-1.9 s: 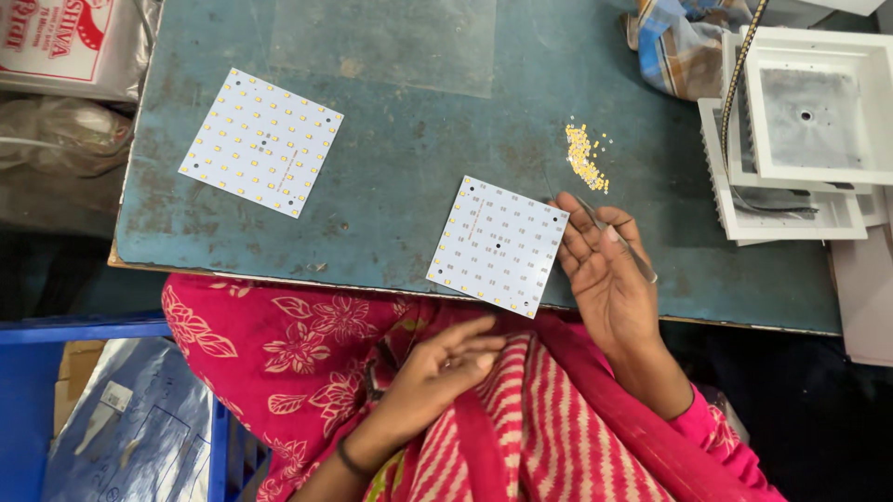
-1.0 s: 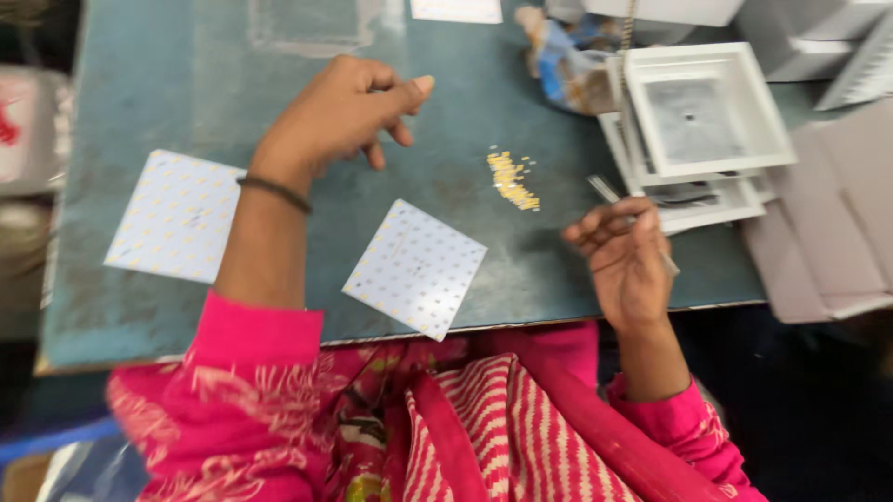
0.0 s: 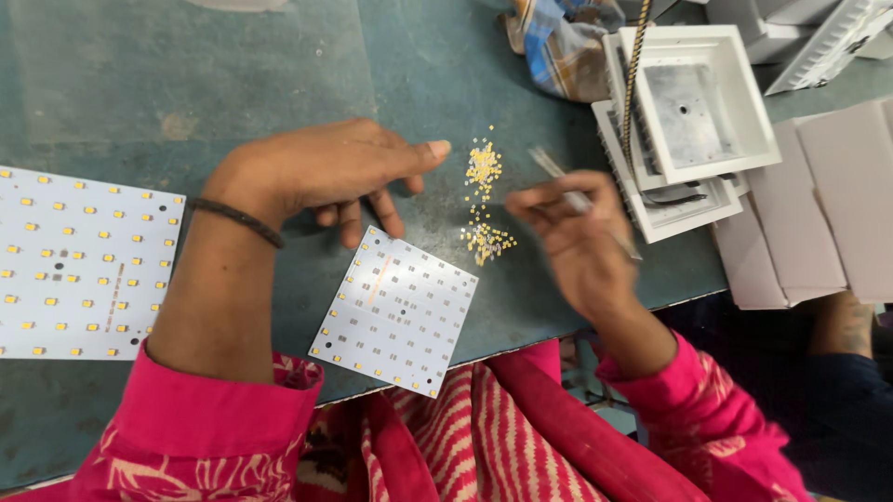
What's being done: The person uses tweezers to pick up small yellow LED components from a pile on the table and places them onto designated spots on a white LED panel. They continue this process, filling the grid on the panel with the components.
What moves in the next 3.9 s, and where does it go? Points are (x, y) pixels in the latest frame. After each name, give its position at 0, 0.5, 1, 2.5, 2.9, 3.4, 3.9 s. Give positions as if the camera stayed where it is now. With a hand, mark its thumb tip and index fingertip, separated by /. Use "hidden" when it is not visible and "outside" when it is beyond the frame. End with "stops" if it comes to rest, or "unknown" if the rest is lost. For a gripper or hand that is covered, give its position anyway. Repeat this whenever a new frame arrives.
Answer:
metal tweezers: (586, 205) (560, 316) (550, 316) (457, 305) (457, 306) (521, 241) (523, 241)
left hand: (444, 151)/(405, 192) (459, 192)/(419, 218) (462, 203)/(419, 224) (443, 209)/(412, 223) (438, 212)/(405, 230) (446, 200)/(404, 228) (448, 200)/(401, 228)
right hand: (603, 216)/(565, 188) (532, 314)/(531, 298) (517, 303)/(524, 298) (424, 304)/(430, 289) (423, 308)/(428, 291) (494, 232)/(497, 216) (492, 229)/(498, 214)

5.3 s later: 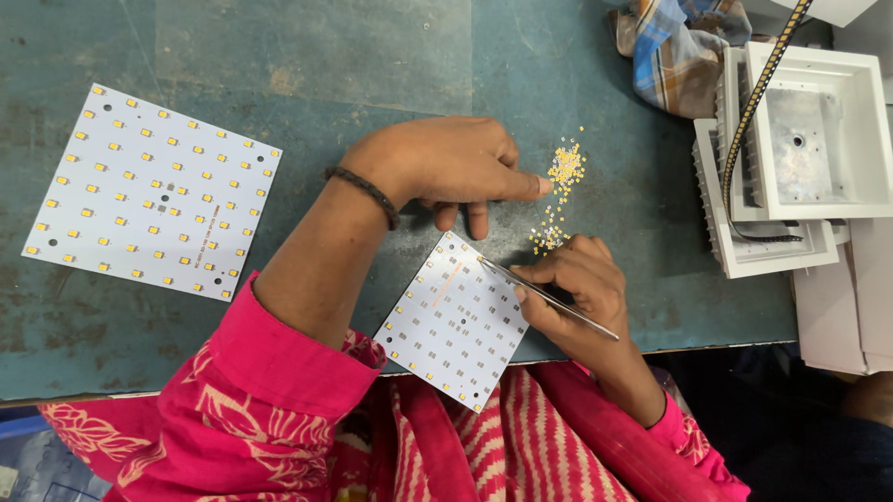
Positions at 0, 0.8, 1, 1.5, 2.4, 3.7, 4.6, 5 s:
metal tweezers: (550, 298) (597, 282) (602, 285) (576, 305) (548, 300) (602, 293) (591, 310) (577, 317)
right hand: (515, 291)/(523, 275) (564, 266)/(572, 251) (565, 265)/(570, 250) (540, 297)/(546, 282) (515, 291)/(522, 275) (561, 277)/(569, 260) (557, 295)/(562, 284) (545, 310)/(549, 294)

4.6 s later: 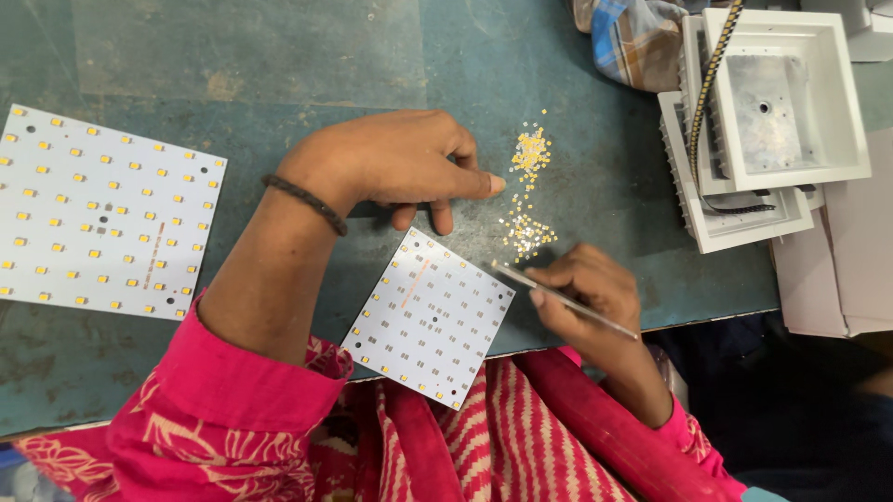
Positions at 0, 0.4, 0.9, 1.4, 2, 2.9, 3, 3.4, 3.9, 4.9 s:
metal tweezers: (565, 301) (552, 309) (574, 288) (578, 285) (571, 314) (576, 305) (582, 309) (583, 322) (570, 315) (582, 303)
right hand: (530, 288)/(535, 276) (519, 303)/(522, 287) (545, 278)/(548, 260) (547, 269)/(552, 256) (536, 306)/(545, 297) (546, 300)/(552, 289) (551, 302)/(558, 297) (549, 315)/(560, 306) (539, 312)/(542, 296) (550, 289)/(557, 279)

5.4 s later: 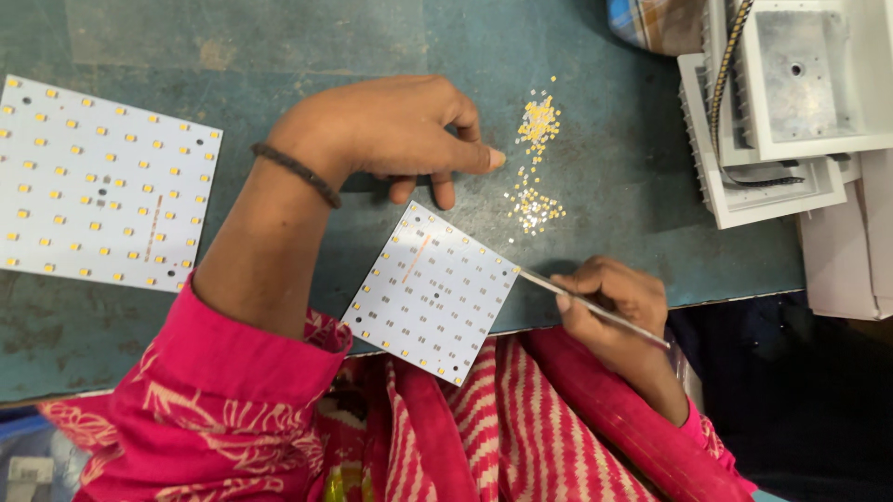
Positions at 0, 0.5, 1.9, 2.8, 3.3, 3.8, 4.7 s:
metal tweezers: (593, 308) (543, 398) (627, 295) (595, 293) (571, 338) (578, 330) (595, 297)
right hand: (557, 291)/(563, 285) (504, 378)/(518, 371) (591, 274)/(597, 268) (562, 278)/(572, 264) (533, 326)/(545, 317) (541, 318)/(553, 307) (563, 289)/(571, 273)

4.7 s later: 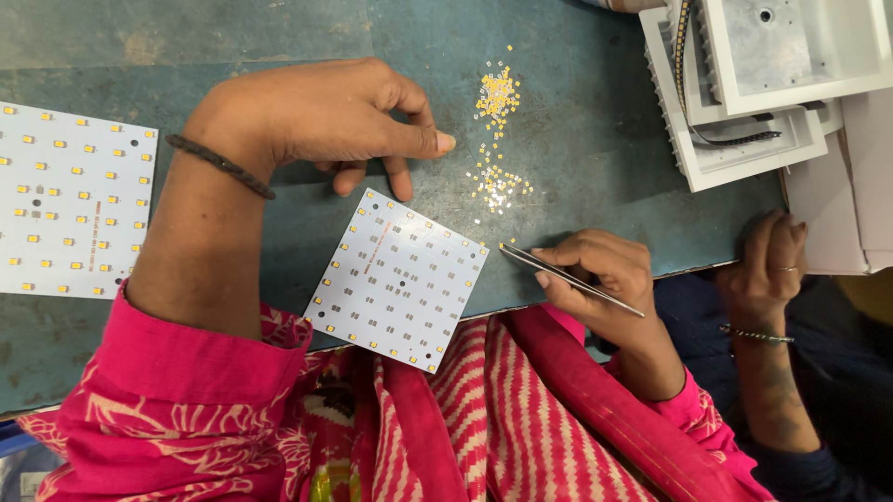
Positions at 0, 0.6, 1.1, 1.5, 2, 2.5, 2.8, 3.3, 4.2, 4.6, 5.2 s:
metal tweezers: (572, 280) (573, 283) (552, 300) (594, 274) (587, 276) (550, 339) (536, 337) (566, 291) (556, 279) (548, 351) (525, 365)
left hand: (456, 150)/(424, 162) (458, 153)/(425, 164) (453, 153)/(422, 164) (454, 149)/(421, 164) (456, 149)/(423, 163) (452, 157)/(422, 167) (454, 156)/(423, 164) (449, 158)/(423, 165) (451, 158)/(423, 165) (446, 157)/(416, 168) (443, 159)/(411, 174)
right hand: (539, 274)/(546, 257) (540, 272)/(546, 258) (515, 294)/(523, 280) (553, 265)/(561, 251) (552, 265)/(558, 250) (511, 324)/(523, 316) (501, 327)/(512, 318) (528, 281)/(535, 265) (521, 277)/(529, 258) (505, 329)/(518, 320) (482, 353)/(491, 337)

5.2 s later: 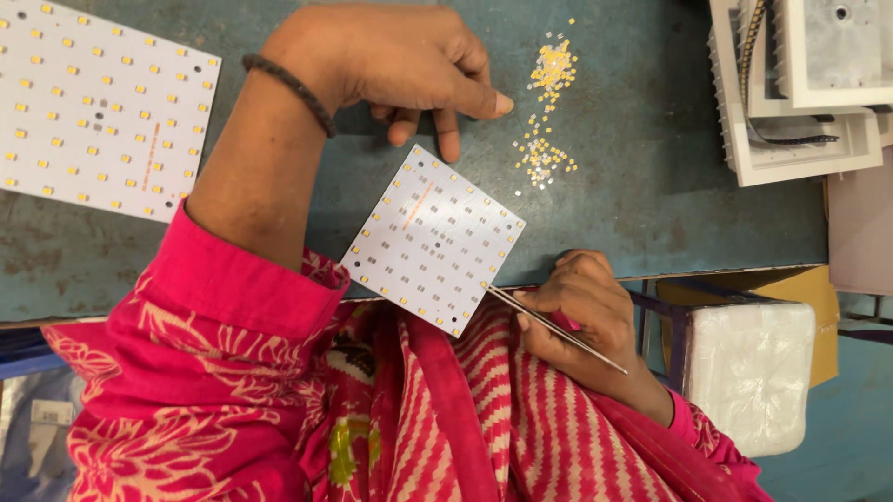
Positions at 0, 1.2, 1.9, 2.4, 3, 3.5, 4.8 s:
metal tweezers: (558, 330) (574, 324) (546, 340) (582, 286) (589, 269) (524, 332) (577, 305)
partly filled white LED panel: (433, 241) (433, 241) (433, 241) (433, 241) (433, 241) (407, 231) (375, 209)
left hand: (504, 111)/(466, 127) (498, 106)/(467, 118) (494, 101)/(464, 108) unknown
right hand: (515, 315)/(527, 300) (532, 298)/(544, 291) (507, 325)/(520, 313) (546, 270)/(544, 264) (554, 256)/(553, 247) (490, 315)/(501, 307) (541, 286)/(549, 274)

